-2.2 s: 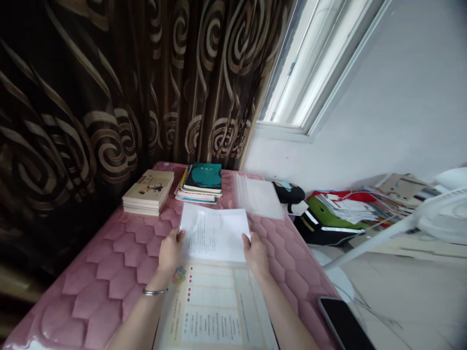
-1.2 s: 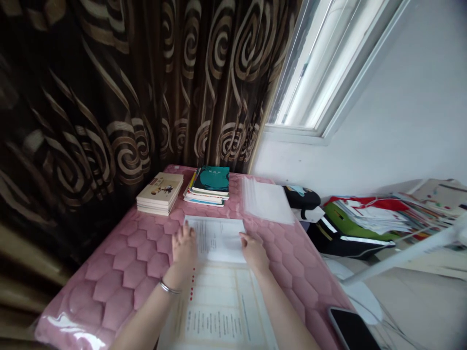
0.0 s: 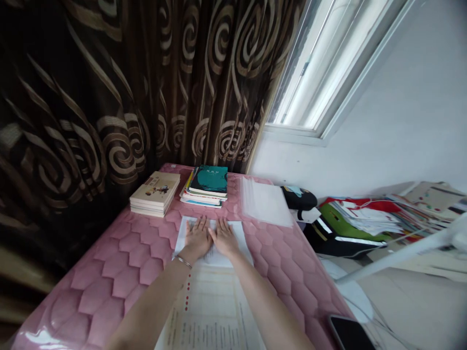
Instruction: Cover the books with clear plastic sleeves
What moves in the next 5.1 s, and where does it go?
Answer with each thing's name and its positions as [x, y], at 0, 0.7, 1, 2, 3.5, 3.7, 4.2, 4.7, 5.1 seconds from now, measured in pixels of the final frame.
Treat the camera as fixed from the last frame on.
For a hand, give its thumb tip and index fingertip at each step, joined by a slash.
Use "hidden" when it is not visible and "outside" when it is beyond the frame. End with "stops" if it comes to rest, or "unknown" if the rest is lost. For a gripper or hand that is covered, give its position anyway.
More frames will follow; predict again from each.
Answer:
left hand: [209, 234]/[209, 220] [208, 235]/[211, 222] [211, 232]/[208, 219] [189, 226]/[185, 216] [187, 239]/[188, 228] [192, 251]/[198, 240] stops
right hand: [211, 229]/[218, 220] [225, 230]/[234, 222] [226, 230]/[235, 221] [228, 230]/[233, 222] [228, 231]/[234, 223] [226, 230]/[232, 224] [180, 223]/[190, 222] stops

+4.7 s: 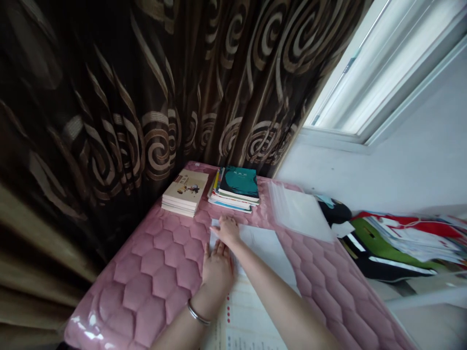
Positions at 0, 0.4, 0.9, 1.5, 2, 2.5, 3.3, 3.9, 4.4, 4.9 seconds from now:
left hand: [228, 258]/[229, 246] [228, 258]/[230, 244] [228, 258]/[230, 244] [229, 258]/[229, 245] [228, 257]/[230, 245] [284, 268]/[277, 253] [287, 271]/[277, 253] stops
right hand: [212, 226]/[220, 221] [210, 228]/[220, 223] [210, 224]/[218, 217] [212, 218]/[217, 218] [252, 255]/[248, 244] [276, 250]/[269, 249] [273, 231]/[279, 233] [273, 236]/[280, 238] stops

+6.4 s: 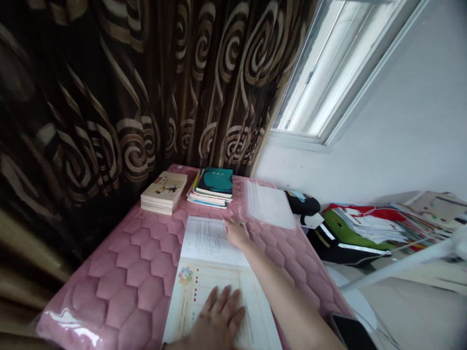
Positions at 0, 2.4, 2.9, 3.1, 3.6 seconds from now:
blue-covered workbook: [217, 270] [229, 265] [205, 257] [201, 257] [199, 260]
clear plastic book sleeve: [215, 231] [260, 266] [206, 252] [201, 255] [198, 258]
left hand: [244, 349]/[246, 310] [238, 258]/[235, 242] unknown

